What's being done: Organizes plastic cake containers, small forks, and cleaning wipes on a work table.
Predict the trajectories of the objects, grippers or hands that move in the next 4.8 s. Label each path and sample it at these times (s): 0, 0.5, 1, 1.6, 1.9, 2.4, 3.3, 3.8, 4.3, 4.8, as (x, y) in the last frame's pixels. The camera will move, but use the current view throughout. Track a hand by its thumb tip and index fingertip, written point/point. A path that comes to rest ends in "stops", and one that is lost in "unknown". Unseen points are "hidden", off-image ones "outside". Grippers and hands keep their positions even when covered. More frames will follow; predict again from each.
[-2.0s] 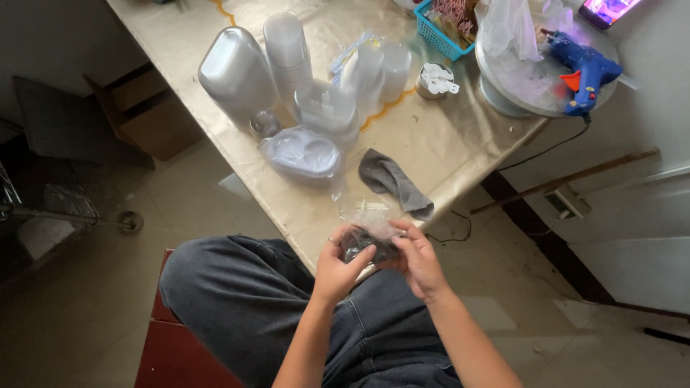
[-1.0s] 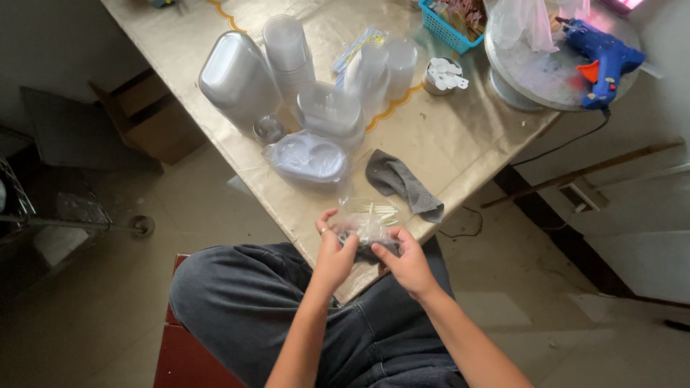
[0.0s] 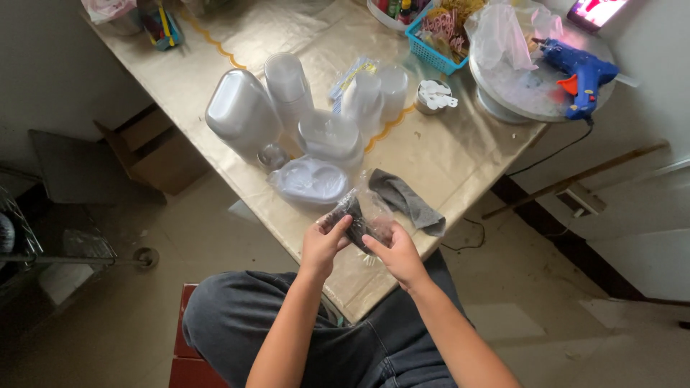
clear bag of black forks: (357, 222) (365, 220) (363, 221) (353, 222) (309, 205) (301, 220) (350, 217) (353, 216) (360, 211) (354, 209)
left hand: (347, 218)/(350, 211) (363, 231)/(360, 217) (369, 231)/(361, 219) (358, 227)/(352, 212) (307, 210)/(307, 205) (298, 219)/(296, 214) (349, 224)/(343, 214) (354, 222)/(349, 214) (354, 222)/(355, 213) (346, 218)/(347, 210)
right hand: (367, 237)/(372, 220) (378, 233)/(376, 225) (373, 240)/(379, 224) (375, 251)/(379, 232) (371, 268)/(376, 242) (371, 273)/(371, 254) (373, 236)/(377, 216) (368, 226)/(370, 219) (381, 217)/(380, 217) (382, 221)/(388, 216)

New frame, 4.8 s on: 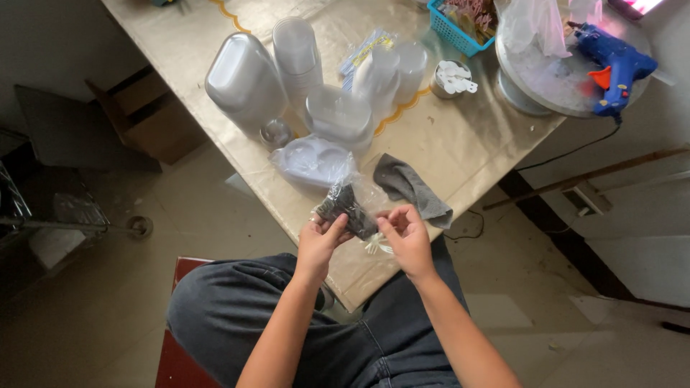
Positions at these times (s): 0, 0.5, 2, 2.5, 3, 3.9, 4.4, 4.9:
clear bag of black forks: (350, 208) (348, 211) (334, 211) (335, 211) (340, 214) (329, 211) stops
left hand: (342, 217)/(342, 208) (345, 221)/(345, 211) (339, 214)/(338, 201) (347, 220)/(342, 202) (355, 223)/(347, 209) (335, 214)/(328, 203) (332, 213)/(333, 203) (353, 225)/(353, 214)
right hand: (381, 222)/(388, 217) (386, 224)/(384, 215) (378, 227)/(379, 221) (361, 222)/(367, 206) (365, 216)/(369, 214) (368, 228)/(374, 222) (370, 226)/(369, 220) (366, 231)/(370, 224)

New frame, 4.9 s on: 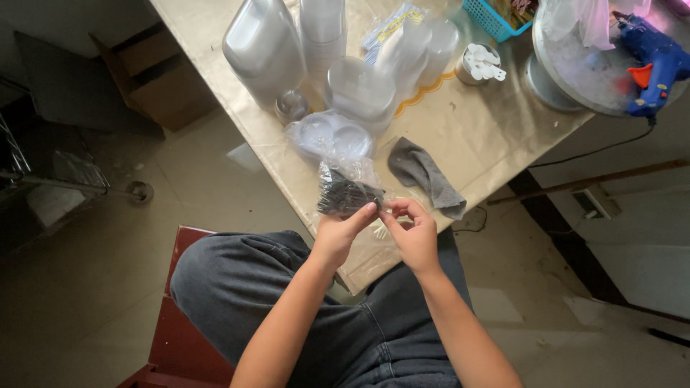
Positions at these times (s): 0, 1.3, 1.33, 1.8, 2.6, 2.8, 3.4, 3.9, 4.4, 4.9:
clear bag of black forks: (349, 191) (360, 211) (361, 209) (339, 185) (328, 175) (327, 175) (330, 178) (328, 178) (323, 180) (317, 181)
small black fork: hidden hidden hidden (400, 200) (379, 212) (358, 222) (360, 225) (357, 228) (367, 219) (349, 223)
left hand: (370, 207)/(370, 196) (375, 229)/(376, 209) (376, 228)/(377, 208) (340, 193)/(350, 178) (327, 182)/(336, 172) (326, 181)/(334, 173) (333, 184)/(337, 178) (332, 187)/(335, 179) (327, 186)/(329, 178) (320, 187)/(325, 183)
right hand: (382, 214)/(387, 208) (398, 219)/(401, 211) (398, 218)/(400, 210) (421, 212)/(424, 206) (412, 218)/(415, 211) (392, 226)/(393, 216) (379, 226)/(389, 218) (369, 230)/(375, 225) (376, 223)/(381, 217) (365, 231)/(367, 225)

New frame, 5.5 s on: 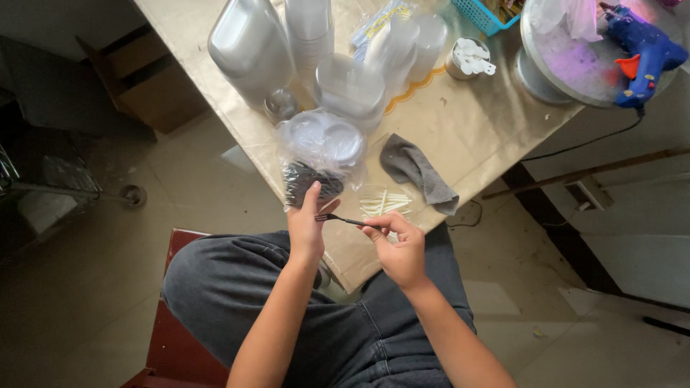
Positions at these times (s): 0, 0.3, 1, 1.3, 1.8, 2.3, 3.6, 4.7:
clear bag of black forks: (312, 179) (310, 181) (320, 182) (320, 183) (339, 191) (349, 194) (348, 197) (335, 186)
small black fork: (347, 221) (358, 217) (382, 200) (383, 197) (390, 201) hidden hidden hidden
left hand: (316, 186)/(319, 180) (316, 184)/(315, 174) (337, 190)/(332, 178) (339, 190)/(334, 179) (355, 201)/(350, 188) (365, 208)/(363, 195) (370, 211)/(365, 204) (354, 200)/(353, 196)
right hand: (363, 229)/(366, 223) (373, 222)/(373, 217) (404, 205)/(405, 202) (406, 201)/(409, 200) (410, 203)/(409, 201) (390, 213)/(391, 200) (388, 215)/(391, 214) (351, 240)/(358, 221)

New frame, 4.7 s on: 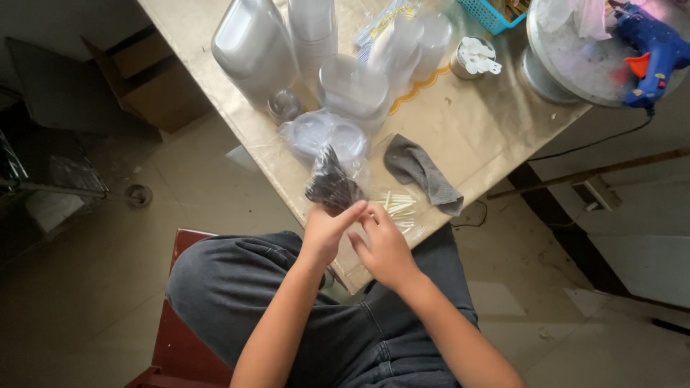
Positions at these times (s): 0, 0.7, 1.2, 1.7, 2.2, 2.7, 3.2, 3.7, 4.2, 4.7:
clear bag of black forks: (335, 183) (469, 147) (451, 136) stops
gray cloth: (422, 172) (422, 172) (405, 159) (433, 172) (438, 181) (443, 185) (407, 186) (395, 216) (395, 211) (389, 230)
left hand: (354, 197)/(353, 193) (362, 204)/(354, 190) (370, 219)/(370, 206) (360, 223)/(380, 203) (362, 222)/(364, 212) (366, 208)/(369, 202) (376, 205)/(380, 204) (385, 226)/(389, 223) (380, 215)/(387, 231) (368, 203)/(371, 198)
right hand: (352, 237)/(358, 219) (474, 161)/(471, 156) (421, 184)/(427, 167) (437, 189)/(439, 180) (445, 194)/(444, 187) (451, 196)/(450, 190) (425, 191)/(416, 182) (412, 201)/(405, 190) (411, 212)/(405, 196) (398, 205)/(384, 205)

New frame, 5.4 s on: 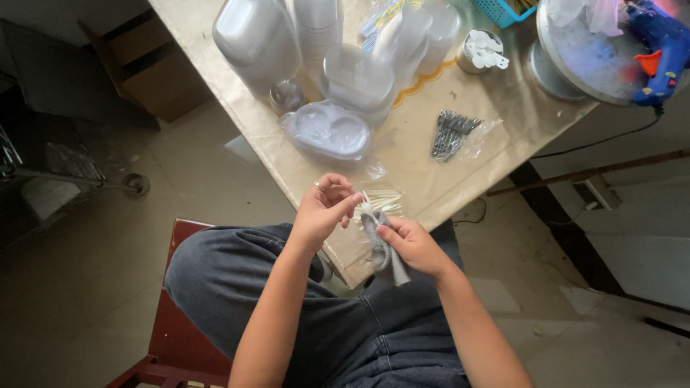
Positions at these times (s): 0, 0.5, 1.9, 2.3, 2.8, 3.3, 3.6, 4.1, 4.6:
gray cloth: (384, 248) (387, 240) (461, 219) (448, 214) (389, 212) (362, 188) (360, 188) stops
small cream fork: (370, 211) (364, 200) (424, 173) stops
small cream fork: hidden hidden hidden (367, 211) (377, 186) (363, 155) (366, 149) hidden hidden
left hand: (358, 197)/(352, 188) (340, 185)/(330, 180) (361, 216)/(367, 211) (371, 216)/(368, 213) (374, 208)/(369, 203) (352, 189)/(350, 187) (351, 189)/(349, 188) (352, 195)/(350, 194) (349, 197)/(346, 195)
right hand: (380, 229)/(369, 234) (387, 224)/(378, 226) (481, 194)/(454, 190) (482, 188)/(452, 180) (400, 188)/(382, 188) (363, 166)/(359, 163) (361, 166)/(358, 160) (365, 160)/(358, 156) (358, 157)/(353, 155)

